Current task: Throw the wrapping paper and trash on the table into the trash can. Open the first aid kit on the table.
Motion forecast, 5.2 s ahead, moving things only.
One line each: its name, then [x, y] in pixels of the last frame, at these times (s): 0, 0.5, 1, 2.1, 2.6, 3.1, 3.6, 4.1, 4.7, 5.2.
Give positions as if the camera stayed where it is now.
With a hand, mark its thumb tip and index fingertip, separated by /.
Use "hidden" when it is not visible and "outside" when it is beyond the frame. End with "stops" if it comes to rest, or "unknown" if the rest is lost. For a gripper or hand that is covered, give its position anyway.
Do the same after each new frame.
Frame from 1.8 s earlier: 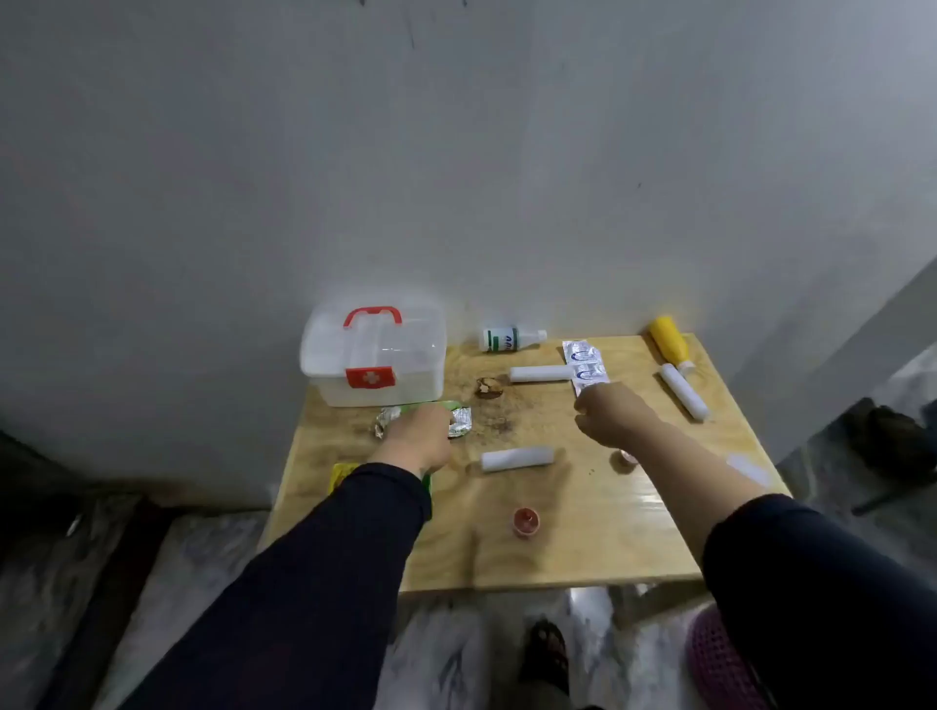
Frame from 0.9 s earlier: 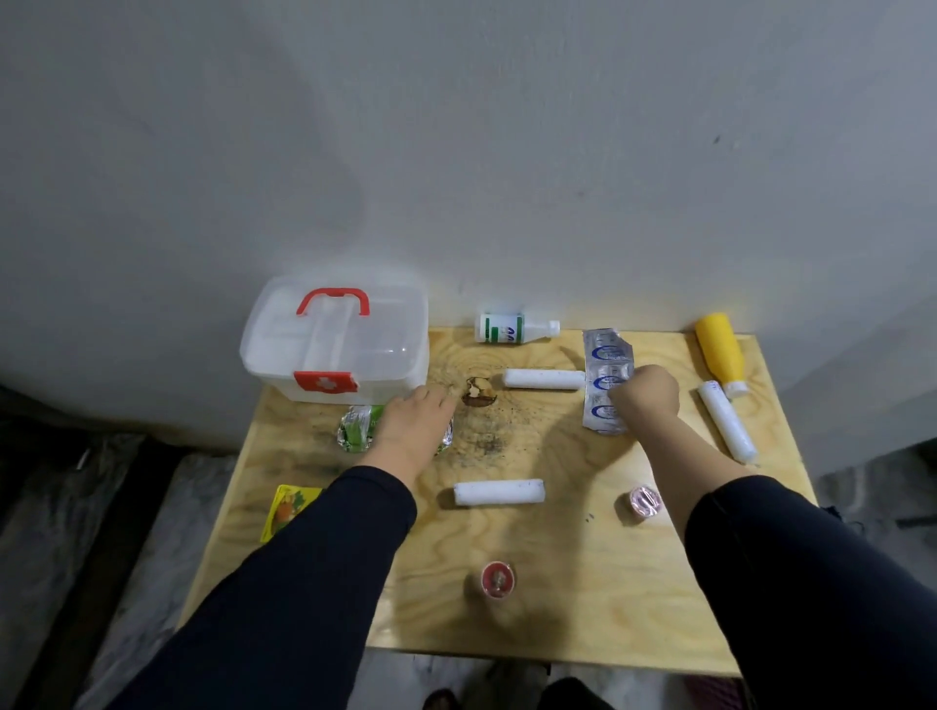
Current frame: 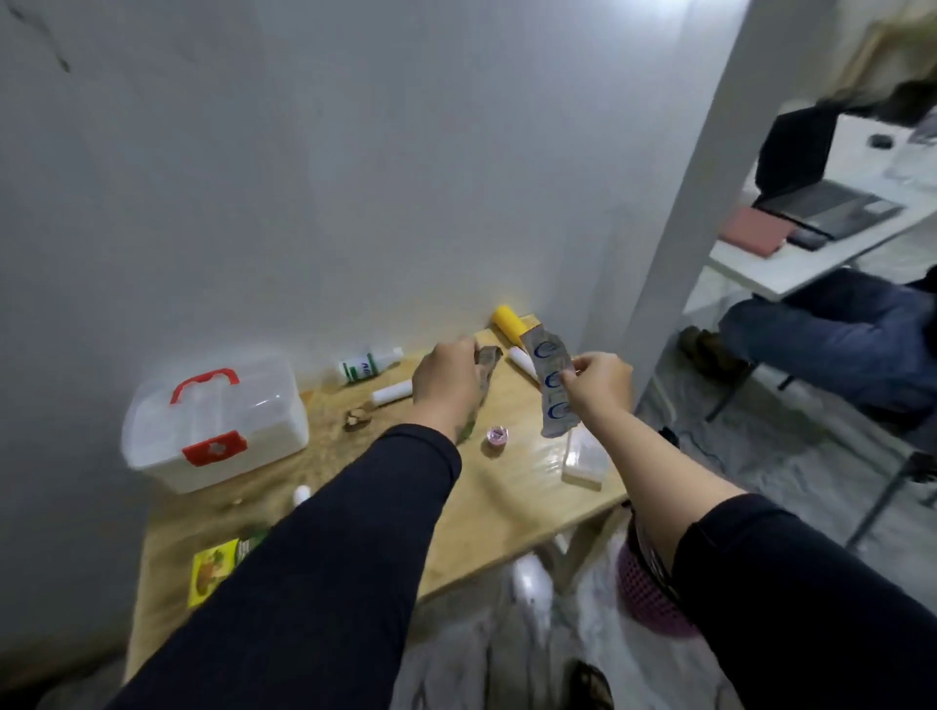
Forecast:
green and silver foil wrapper: [483, 381] [744, 451] [771, 507] hidden hidden hidden hidden hidden hidden hidden
silver and blue medicine strip: [553, 381] [794, 480] hidden hidden hidden hidden hidden hidden hidden hidden
white first aid kit with clear lid and red latch: [217, 425] [217, 425] [217, 425] [217, 425] [217, 425] [217, 425] [222, 422] [195, 431] [198, 406] [207, 403]
left hand: [480, 359]/[473, 357] [733, 431]/[723, 428] [748, 477]/[734, 466] [448, 482]/[444, 445] [213, 495]/[208, 447] [175, 456]/[164, 396] [171, 452]/[172, 394] [154, 435]/[150, 378] [121, 352]/[122, 312] [127, 347]/[110, 291]
right hand: [570, 371]/[563, 377] [803, 471]/[794, 481] [794, 503]/[796, 501] [510, 484]/[520, 439] [289, 464]/[276, 418] [223, 452]/[200, 397] [240, 462]/[221, 412] [209, 439]/[192, 417] [236, 433]/[281, 385] [231, 435]/[280, 385]

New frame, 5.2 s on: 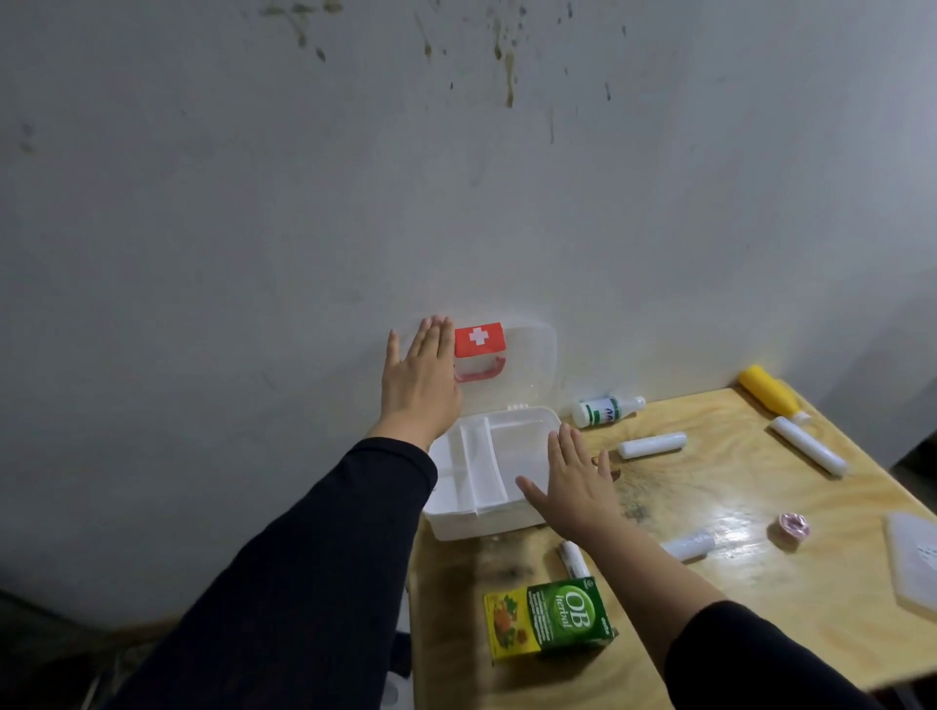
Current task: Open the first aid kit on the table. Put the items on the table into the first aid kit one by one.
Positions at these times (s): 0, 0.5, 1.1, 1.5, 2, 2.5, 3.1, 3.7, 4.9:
green and yellow medicine box: [548, 618] [540, 621] [585, 509] [530, 445] [508, 464] [508, 469] [511, 470] stops
flat translucent plastic case: [915, 561] [915, 561] [915, 561] [915, 561] [915, 561] [915, 561] [915, 561] [920, 558] [637, 440]
left hand: [448, 367]/[442, 310] [480, 477]/[468, 428] [480, 500]/[463, 463] [480, 504]/[461, 465] [479, 502]/[462, 461] [478, 503]/[461, 462] [557, 458]/[545, 426] [865, 526]/[841, 496] [569, 475]/[539, 444]
right hand: [518, 471]/[556, 423] [541, 610]/[542, 542] [602, 540]/[604, 465] [535, 458]/[550, 419] [501, 487]/[506, 450] [509, 485]/[521, 456] [625, 462]/[633, 430] [917, 567]/outside [672, 470]/[656, 414]

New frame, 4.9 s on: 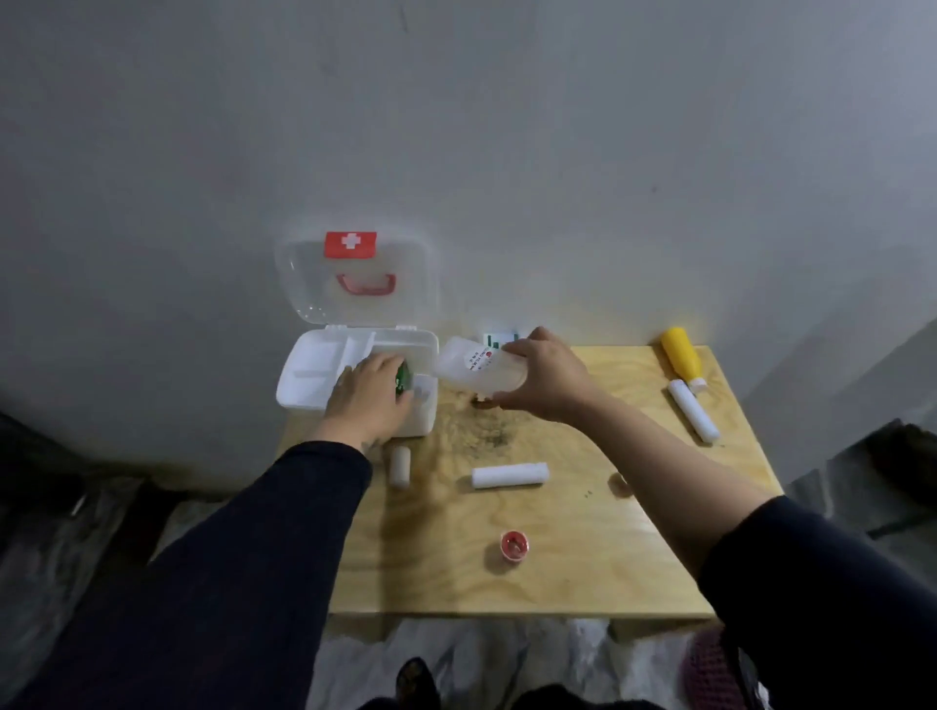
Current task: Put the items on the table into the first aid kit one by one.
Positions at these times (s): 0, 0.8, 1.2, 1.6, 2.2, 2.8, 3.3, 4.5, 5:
flat translucent plastic case: [482, 366] [384, 366] stops
yellow bottle with white cap: [682, 356] [682, 356] [682, 356] [682, 356] [682, 349] [684, 330] [562, 297] [415, 365] [416, 358]
left hand: [410, 386]/[399, 356] [373, 393]/[348, 350] [369, 365]/[352, 339] [474, 323]/[479, 316] [627, 354]/[621, 349] [628, 356]/[621, 350] [520, 336]/[514, 327] [391, 376]/[365, 344] [491, 332]/[489, 315]
right hand: [491, 396]/[505, 345] [397, 368]/[388, 350] [395, 348]/[395, 334] [531, 337]/[524, 330] [691, 359]/[703, 360] [693, 345]/[701, 332] [560, 297]/[569, 291] [402, 339]/[421, 313] [538, 333]/[539, 323]

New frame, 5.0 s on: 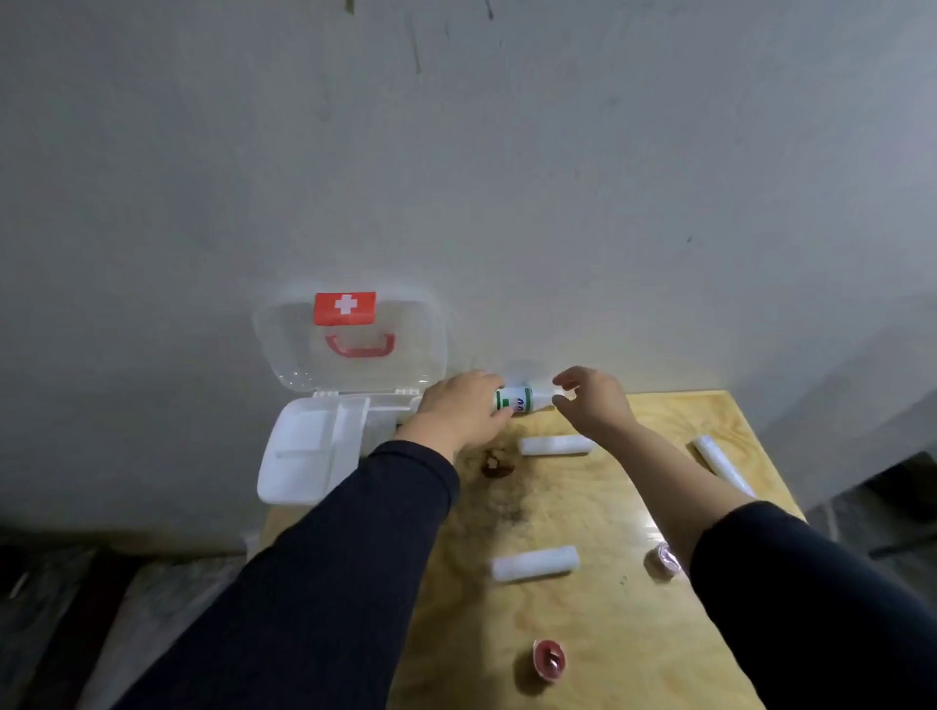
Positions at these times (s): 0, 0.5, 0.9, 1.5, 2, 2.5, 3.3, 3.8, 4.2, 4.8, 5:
white bottle with green label: [523, 398] [523, 401] [526, 395] [451, 404] [423, 454] stops
long white bandage roll: [722, 466] [722, 466] [722, 466] [722, 466] [722, 466] [722, 466] [716, 455] [585, 424] [539, 443] [415, 374] [359, 404]
long white bandage roll: [555, 445] [555, 445] [555, 445] [555, 445] [555, 445] [555, 445] [555, 445] [555, 445] [542, 447] [401, 400] [336, 420]
left hand: [510, 401]/[503, 377] [528, 419]/[514, 395] [523, 421]/[510, 396] [424, 454]/[407, 428] [417, 481]/[374, 426] [421, 416]/[399, 400] [640, 457]/[610, 442] [580, 449]/[563, 458] [515, 457]/[493, 446] [359, 472]/[327, 432] [339, 485]/[314, 450]
right hand: [558, 395]/[557, 380] [562, 410]/[549, 393] [531, 388]/[539, 378] [443, 372]/[461, 363] [417, 439]/[421, 418] [479, 428]/[480, 408] [717, 438]/[720, 450] [611, 432]/[586, 415] [570, 445]/[550, 435] [412, 399]/[408, 379] [356, 425]/[356, 401]

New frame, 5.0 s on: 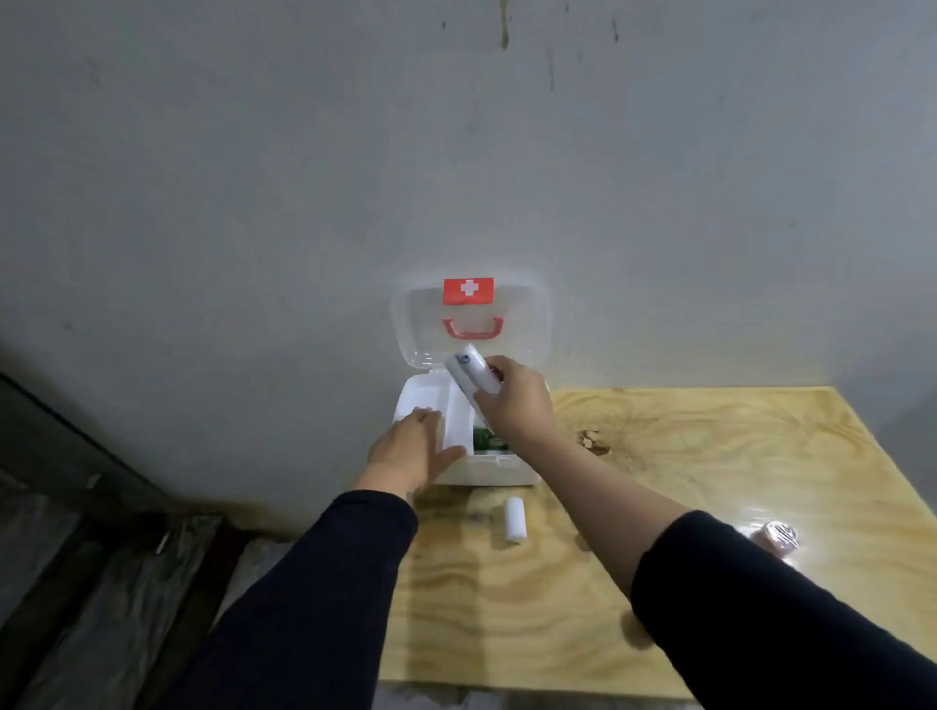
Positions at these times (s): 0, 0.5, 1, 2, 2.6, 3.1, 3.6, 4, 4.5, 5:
long white bandage roll: [480, 370] [489, 411] [493, 418] [501, 433] stops
long white bandage roll: [464, 381] [476, 400] [478, 409] [483, 425] stops
long white bandage roll: [636, 533] [636, 533] [614, 523] [570, 503] [575, 477] [581, 453] [442, 412] [450, 411] [460, 408] [460, 408]
short white bandage roll: [514, 520] [514, 520] [514, 520] [514, 520] [518, 510] [572, 450] [424, 415] [423, 421] [421, 427] [419, 434]
left hand: [461, 440]/[435, 414] [448, 444]/[433, 417] [441, 430]/[430, 402] [453, 442]/[437, 411] [452, 451]/[399, 398] [451, 451]/[402, 400] [437, 447]/[403, 404] [438, 451]/[406, 416] [452, 427]/[426, 392] [624, 492]/[612, 472]
right hand: [479, 386]/[477, 369] [487, 426]/[488, 386] [488, 416]/[480, 388] [565, 504]/[573, 498] [509, 515]/[535, 488] [569, 452]/[585, 443] [419, 415]/[432, 402] [460, 399]/[449, 386] [480, 382]/[474, 364] [690, 486]/[683, 467]

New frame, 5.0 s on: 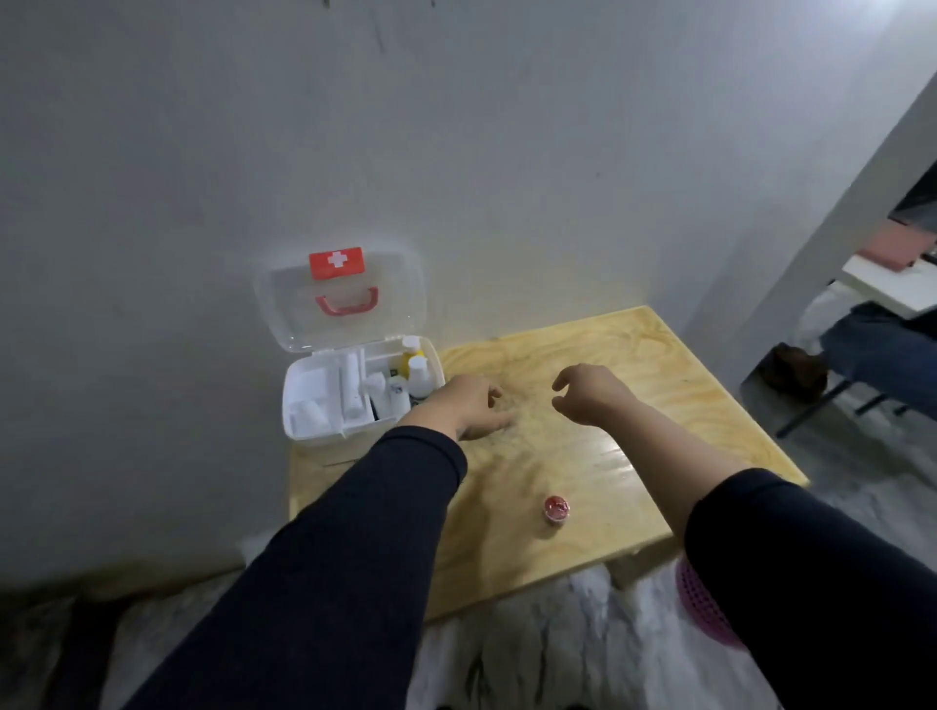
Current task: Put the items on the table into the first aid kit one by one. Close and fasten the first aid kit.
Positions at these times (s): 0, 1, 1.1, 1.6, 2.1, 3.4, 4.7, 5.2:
white first aid kit with clear lid and red latch: [354, 354] [354, 354] [354, 354] [354, 354] [354, 354] [354, 354] [374, 379] [376, 376]
small red cup with foil lid: [556, 509] [559, 507] [557, 507] [550, 478] [419, 363] [301, 384] hidden hidden
left hand: [514, 415]/[502, 403] [534, 494]/[512, 482] [528, 502]/[505, 489] [498, 499]/[476, 483] [367, 422]/[342, 390] [350, 421]/[303, 385] [357, 364]/[333, 332] [370, 395]/[341, 344]
right hand: [562, 398]/[555, 385] [557, 525]/[542, 491] [558, 516]/[542, 499] [551, 486]/[536, 469] [416, 380]/[410, 356] [322, 357]/[304, 349] [408, 400]/[389, 375] [399, 390]/[399, 351]

